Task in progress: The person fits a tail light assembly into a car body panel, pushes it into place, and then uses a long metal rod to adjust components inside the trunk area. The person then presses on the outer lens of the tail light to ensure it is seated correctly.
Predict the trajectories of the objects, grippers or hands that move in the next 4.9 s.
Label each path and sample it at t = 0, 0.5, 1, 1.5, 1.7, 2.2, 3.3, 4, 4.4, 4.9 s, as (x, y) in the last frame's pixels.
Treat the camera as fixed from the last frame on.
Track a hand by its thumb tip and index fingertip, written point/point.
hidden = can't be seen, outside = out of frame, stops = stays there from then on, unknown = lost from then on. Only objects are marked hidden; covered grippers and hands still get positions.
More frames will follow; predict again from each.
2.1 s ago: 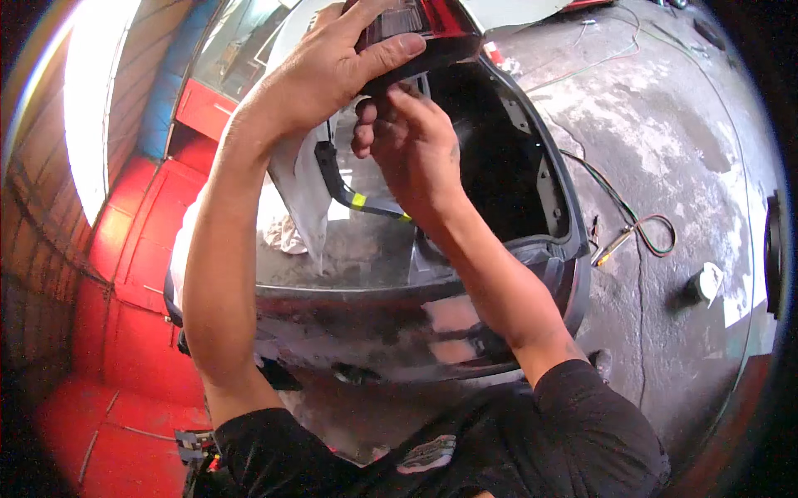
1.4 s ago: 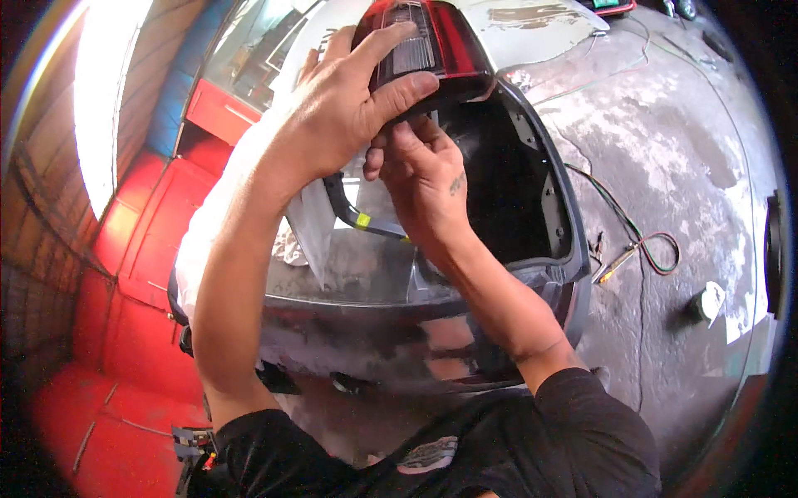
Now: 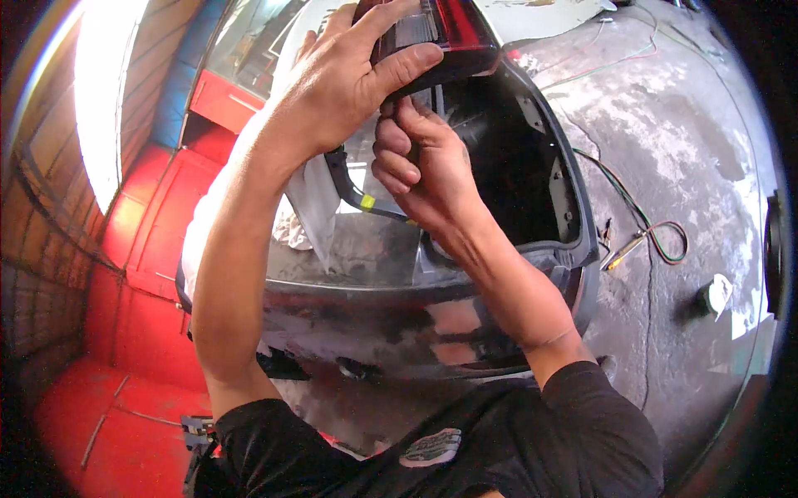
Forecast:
white trunk lid: (511, 15) (512, 6) outside (504, 10) (468, 31) (370, 109) (220, 192) (194, 230) (188, 239) (195, 230)
red and clear tail light: (430, 35) (429, 27) (432, 28) (422, 30) (421, 60) (338, 59) hidden hidden hidden hidden
left hand: (442, 52)/(413, 2) (435, 61)/(407, 7) (440, 81)/(404, 8) (426, 85)/(406, 12) (426, 70)/(410, 13) (362, 70)/(346, 30) (263, 436)/(233, 442) outside outside (294, 449)/(262, 464)
right hand: (422, 91)/(388, 107) (412, 92)/(408, 107) (586, 39)/(549, 20) (564, 31)/(530, 22) (560, 21)/(529, 10) (600, 41)/(553, 32) (517, 286)/(515, 284) (505, 310)/(505, 311) (515, 314)/(517, 315) (529, 312)/(533, 312)

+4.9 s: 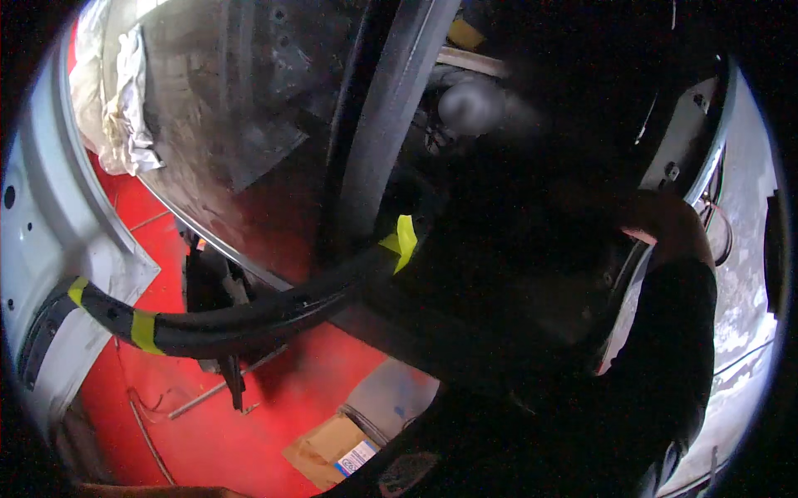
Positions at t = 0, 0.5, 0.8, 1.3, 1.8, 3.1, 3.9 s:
long metal T-handle socket wrench: hidden (557, 198) (613, 141) hidden hidden hidden hidden
left hand: (238, 440)/(223, 431) (108, 434)/(89, 416) unknown
right hand: (544, 199)/(549, 200) (552, 180)/(559, 185) (637, 186)/(639, 174) outside/(651, 479) outside (154, 475)/(108, 408) (176, 465)/(137, 395)

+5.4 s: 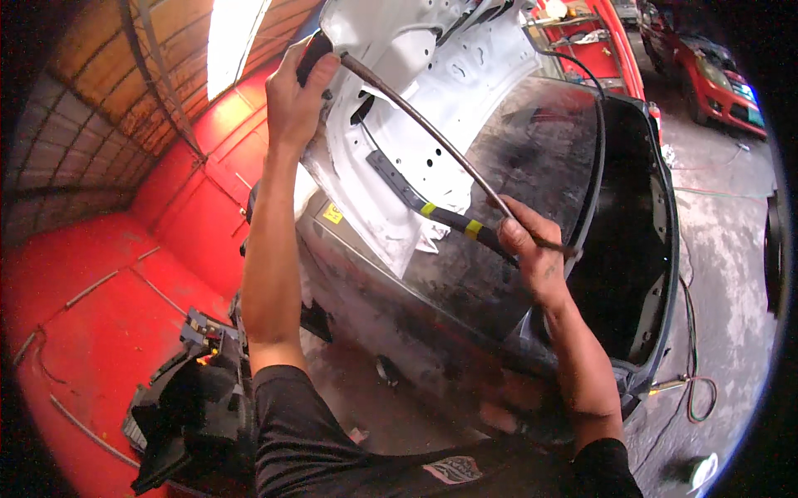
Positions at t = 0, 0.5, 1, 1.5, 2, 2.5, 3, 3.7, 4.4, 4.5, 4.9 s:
white trunk lid: (418, 81) (415, 83) (414, 80) (412, 79) (409, 81) (411, 79) (407, 82) (405, 91) stops
red and clear tail light: (314, 56) (315, 54) (325, 52) (326, 50) (326, 50) (330, 48) (330, 46) (331, 47) (328, 50) stops
long metal T-handle socket wrench: (446, 146) (467, 150) (455, 146) (438, 144) (451, 143) (451, 143) (425, 172) (416, 170) (407, 173) (405, 174) (423, 189)
left hand: (337, 54)/(322, 37) (338, 54)/(324, 40) (312, 44)/(328, 34) (311, 45)/(327, 32) (311, 44)/(329, 32) (312, 46)/(327, 36) (313, 45)/(326, 32) (313, 45)/(331, 35) (313, 38)/(334, 27) stops
right hand: (508, 220)/(497, 201) (521, 241)/(513, 217) (516, 239)/(510, 203) (502, 234)/(489, 196) (506, 222)/(503, 198) (514, 229)/(498, 208) (487, 258)/(475, 220) (467, 253)/(458, 216) (459, 245)/(440, 226) (462, 243)/(434, 228) (467, 261)/(464, 235)

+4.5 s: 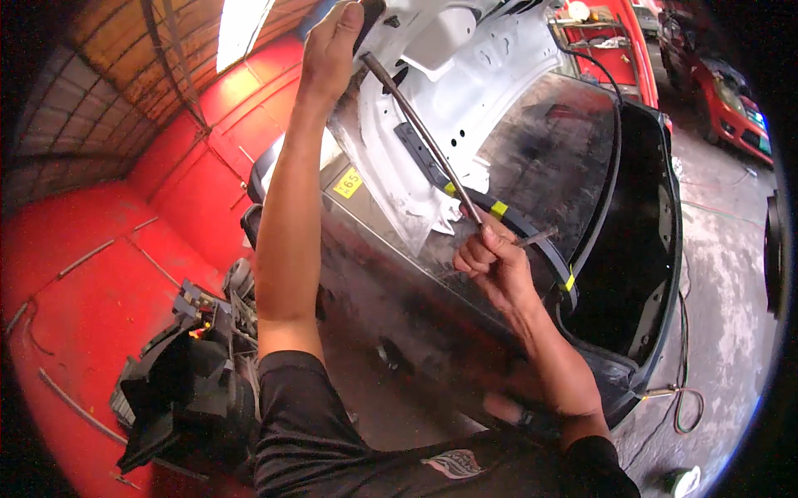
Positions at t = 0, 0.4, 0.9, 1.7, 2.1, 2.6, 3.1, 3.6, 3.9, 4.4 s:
red and clear tail light: (372, 15) (370, 15) (372, 13) (371, 13) (373, 13) (371, 14) (371, 13) (371, 14) (368, 17) (346, 25)
long metal T-handle socket wrench: (436, 149) (452, 167) (444, 157) (441, 146) (450, 152) (445, 150) (432, 151) (431, 150) (436, 151) (469, 200)
left hand: (361, 0)/outside outside (359, 5)/outside outside (356, 6)/(377, 1) (357, 3)/outside (357, 3)/outside (358, 1)/outside (356, 1)/outside (324, 11)/(341, 2)
right hand: (490, 224)/(459, 207) (492, 242)/(488, 217) (484, 239)/(486, 209) (490, 222)/(476, 201) (502, 231)/(480, 209) (492, 229)/(489, 203) (465, 242)/(469, 206) (466, 241)/(471, 202) (478, 232)/(478, 205) (504, 267)/(496, 238)

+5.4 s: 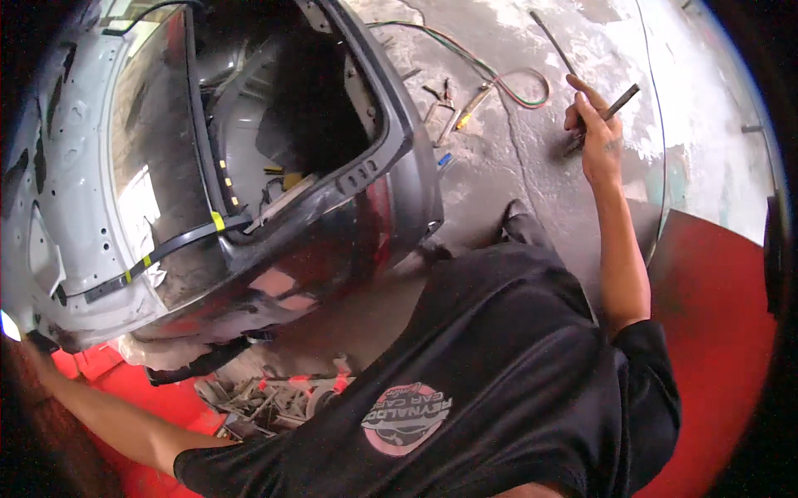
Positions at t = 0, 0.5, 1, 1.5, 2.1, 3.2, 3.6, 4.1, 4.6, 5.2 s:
white trunk lid: (62, 187) (76, 202) (145, 113) (242, 27) outside (334, 125) stops
red and clear tail light: (37, 339) (58, 289) (104, 274) (254, 194) (292, 209) (360, 141) stops
long metal T-handle socket wrench: (574, 72) (535, 35) (512, 9) (509, 22) (511, 1) (534, 22) (560, 60) (590, 141) (605, 240) (575, 255)
left hand: (29, 303)/(26, 294) (26, 260)/(21, 250) (34, 196)/(26, 190) (124, 82)/(92, 96) (211, 14)/(171, 34) (454, 38)/(432, 33) (297, 190)/(286, 182) (384, 224)/(363, 206) (392, 212)/(376, 182) (406, 219)/(390, 184)
right hand: (583, 99)/(569, 86) (554, 52)/(541, 48) (523, 19)/(513, 19) (515, 22)/(512, 26) (513, 2)/(515, 6) (529, 22)/(536, 27) (563, 64)/(562, 67) (590, 145)/(588, 147) (604, 239)/(605, 246) (575, 261)/(574, 260)

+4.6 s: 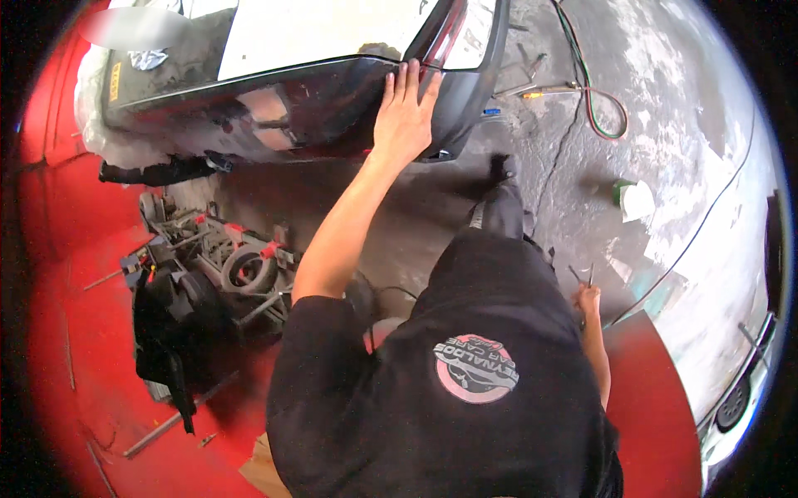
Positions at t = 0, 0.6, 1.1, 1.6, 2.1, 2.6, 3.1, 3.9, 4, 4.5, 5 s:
long metal T-handle socket wrench: (582, 279) (550, 270) (476, 267) (454, 261) (450, 254) (429, 239) (422, 237) (437, 239) stops
left hand: (427, 110)/(432, 73) (435, 125)/(444, 83) (408, 129)/(425, 94) (400, 86)/(424, 60) (403, 39)/(440, 26) (424, 31)/(443, 15) (387, 71)/(412, 56) (380, 78)/(397, 56) (379, 79)/(396, 56) (386, 87)/(396, 53) (386, 85)/(401, 51)
right hand: (583, 278)/(579, 284) (546, 275)/(546, 273) (472, 276)/(473, 275) (441, 275)/(448, 267) (435, 267)/(443, 260) (414, 251)/(422, 244) (407, 247)/(416, 241) (417, 255)/(429, 245) stops

